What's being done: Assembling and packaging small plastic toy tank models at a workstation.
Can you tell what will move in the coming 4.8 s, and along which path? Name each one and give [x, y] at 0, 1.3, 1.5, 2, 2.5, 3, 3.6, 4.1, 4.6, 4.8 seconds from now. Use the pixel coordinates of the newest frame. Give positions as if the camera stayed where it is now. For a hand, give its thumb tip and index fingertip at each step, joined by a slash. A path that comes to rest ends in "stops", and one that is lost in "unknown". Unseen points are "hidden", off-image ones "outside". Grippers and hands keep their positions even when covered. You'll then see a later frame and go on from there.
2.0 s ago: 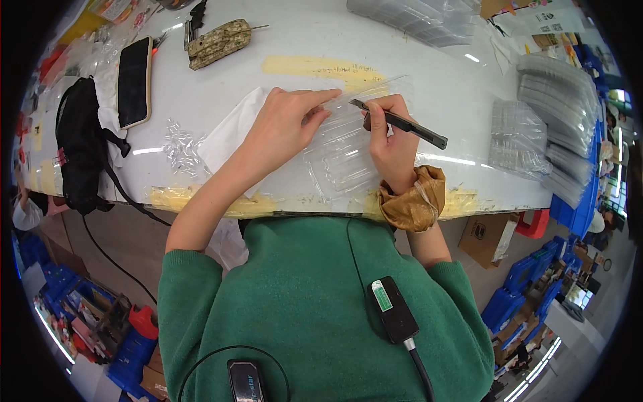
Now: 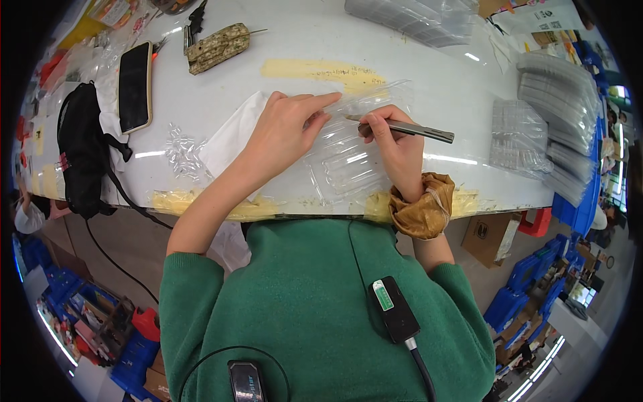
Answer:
clear plastic blister tray: hidden [355, 143] [355, 143] [356, 143] [357, 144] [357, 144] [356, 140] [410, 95] [358, 84] [369, 76]
utility knife: [404, 128] [396, 132] [393, 133] [394, 130] [396, 128] [397, 126] [399, 133] [506, 173] [476, 129] [476, 124]
right hand: [368, 116]/[362, 122] [360, 123]/[356, 122] [358, 124]/[354, 123] [358, 117]/[357, 121] [359, 116]/[357, 122] [360, 115]/[359, 120] [366, 122]/[364, 125] [502, 128]/[494, 110] [435, 120]/[461, 89] [434, 118]/[471, 87]

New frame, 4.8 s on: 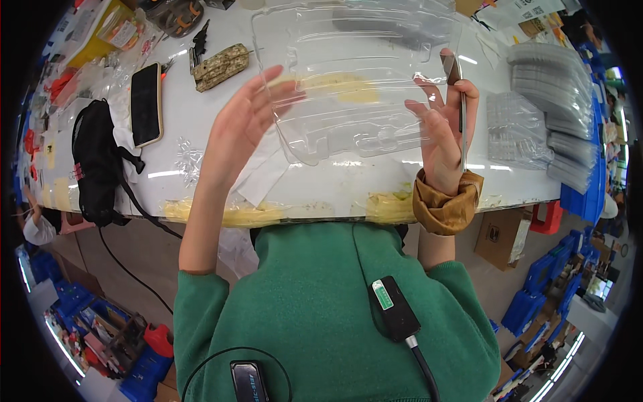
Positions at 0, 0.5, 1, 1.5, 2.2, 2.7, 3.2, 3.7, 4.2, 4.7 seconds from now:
clear plastic blister tray: [354, 82] [327, 95] [325, 95] [323, 97] [272, 108] [302, 111] [328, 136] [282, 107] [306, 124] [309, 123]
utility knife: [462, 116] [436, 112] [437, 112] [434, 111] [385, 161] [377, 149] [380, 153] [370, 164] [355, 174] [350, 173]
left hand: [267, 108]/[271, 64] [318, 160]/[342, 120] [318, 165]/[343, 123] [318, 169]/[341, 125] [286, 148]/[286, 115] [295, 150]/[297, 122] [302, 156]/[305, 127] [301, 161]/[307, 136] [297, 164]/[301, 146] [300, 160]/[304, 147]
right hand: [421, 115]/[453, 81] [397, 117]/[420, 81] [396, 120]/[421, 84] [392, 122]/[419, 85] [359, 154]/[353, 135] [353, 141]/[347, 135] [355, 145]/[348, 138] [346, 153]/[343, 145] [338, 158]/[340, 152] [333, 155]/[334, 152]

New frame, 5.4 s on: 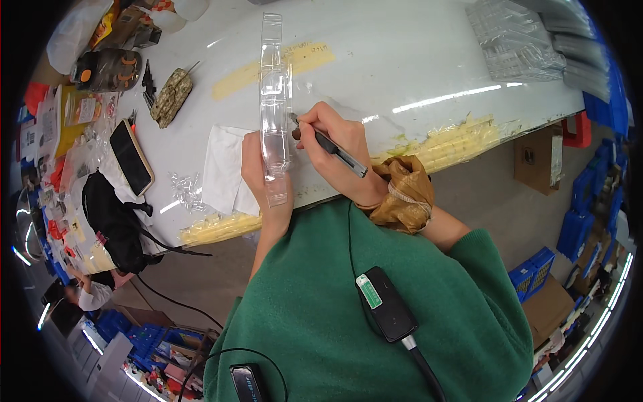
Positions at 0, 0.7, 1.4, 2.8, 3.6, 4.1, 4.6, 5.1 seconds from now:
clear plastic blister tray: [274, 108] [270, 110] [244, 114] [316, 132] [322, 143] stops
utility knife: [329, 146] [325, 146] [341, 135] [337, 31] [323, 61] [359, 110] [354, 115] [353, 98]
camouflage toy tank: [171, 97] [171, 97] [171, 97] [171, 97] [254, 91] [301, 120] [302, 124] [299, 127]
left hand: [269, 148]/[276, 130] [266, 144]/[276, 128] [248, 138]/[263, 123] [268, 165]/[311, 144] [304, 195]/[259, 144] [303, 198]/[266, 151] [301, 189]/[270, 157] [281, 164]/[266, 158]

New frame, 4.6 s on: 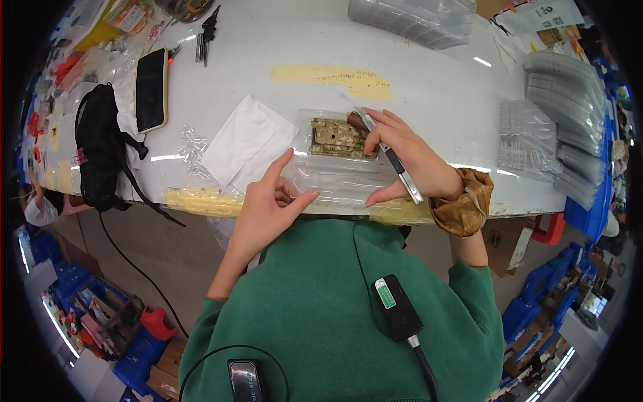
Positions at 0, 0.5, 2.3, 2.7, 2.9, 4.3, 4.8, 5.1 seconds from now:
clear plastic blister tray: [344, 164] [345, 162] [340, 154] [386, 117] [444, 126] [521, 139] [529, 139] [529, 139]
utility knife: [388, 151] [394, 137] [341, 113] [415, 175] [471, 189] [532, 149] [531, 155] [500, 154]
camouflage toy tank: [343, 139] [340, 141] [283, 42] stops
left hand: [312, 195]/[291, 154] [306, 165]/[287, 154] [308, 194]/[284, 149] [355, 183]/[338, 107] [392, 199]/[400, 117] [293, 154]/[321, 103] [240, 133]/[275, 93] [241, 144]/[266, 107]
right hand: [364, 187]/[374, 155] [363, 170]/[374, 142] [307, 139]/[321, 103] [377, 183]/[393, 152] [432, 182]/[448, 156] [525, 139]/[533, 139] [515, 132]/[526, 132] [484, 138]/[496, 134]

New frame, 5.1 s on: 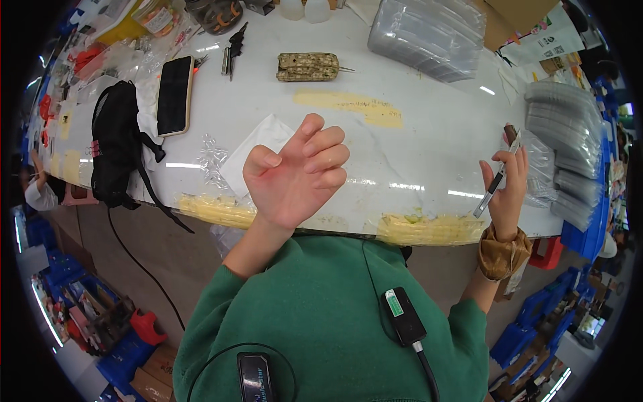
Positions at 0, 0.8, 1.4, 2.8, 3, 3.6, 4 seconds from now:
utility knife: [497, 179] [404, 179] [411, 174] [387, 163] [379, 163] stops
left hand: [269, 159]/[295, 127] [286, 166]/[306, 141] [294, 166]/[317, 137] outside outside outside outside
right hand: [484, 164]/[494, 161] [358, 165]/[398, 157] [357, 165]/[401, 153] [386, 166]/[384, 156] [384, 163]/[382, 155] unknown

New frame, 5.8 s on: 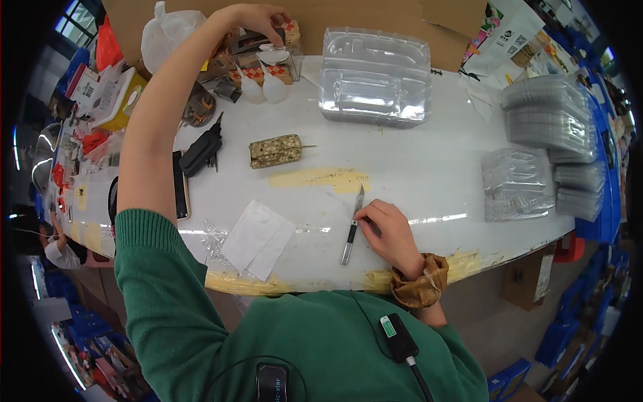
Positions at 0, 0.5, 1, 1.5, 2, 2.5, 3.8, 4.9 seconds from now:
white plastic bag: [169, 36] [169, 36] [169, 36] [169, 36] [169, 36] [182, 40] [145, 148] [157, 136]
orange snack packet: [200, 56] [200, 56] [200, 56] [200, 56] [200, 56] [200, 56] [200, 56] [221, 31]
crumpled white tissue: [272, 56] [272, 56] [251, 43] [252, 43] [265, 61] stops
left hand: [270, 51]/[292, 24] [259, 56]/[270, 39] [243, 32]/[237, 15] [245, 34]/[242, 15] [271, 48]/[264, 42] [180, 7]/[162, 4] [141, 129]/[132, 133] [224, 41]/[241, 12]

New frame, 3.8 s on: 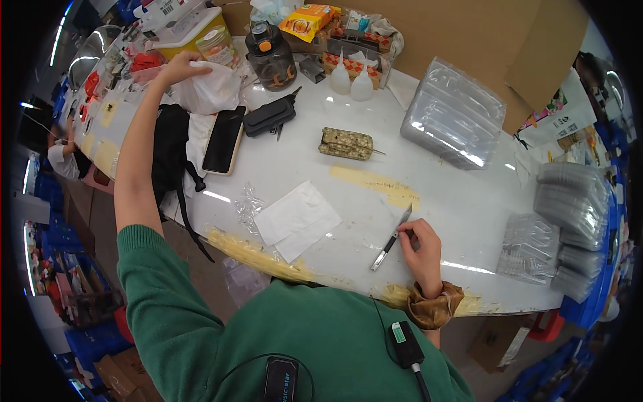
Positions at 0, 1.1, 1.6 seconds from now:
white plastic bag: [208, 87] [229, 80] [229, 80]
orange snack packet: [308, 20] [345, 14] [320, 108]
left hand: [206, 68]/[195, 68] [334, 23]/[355, 5] [303, 122]/[332, 97]

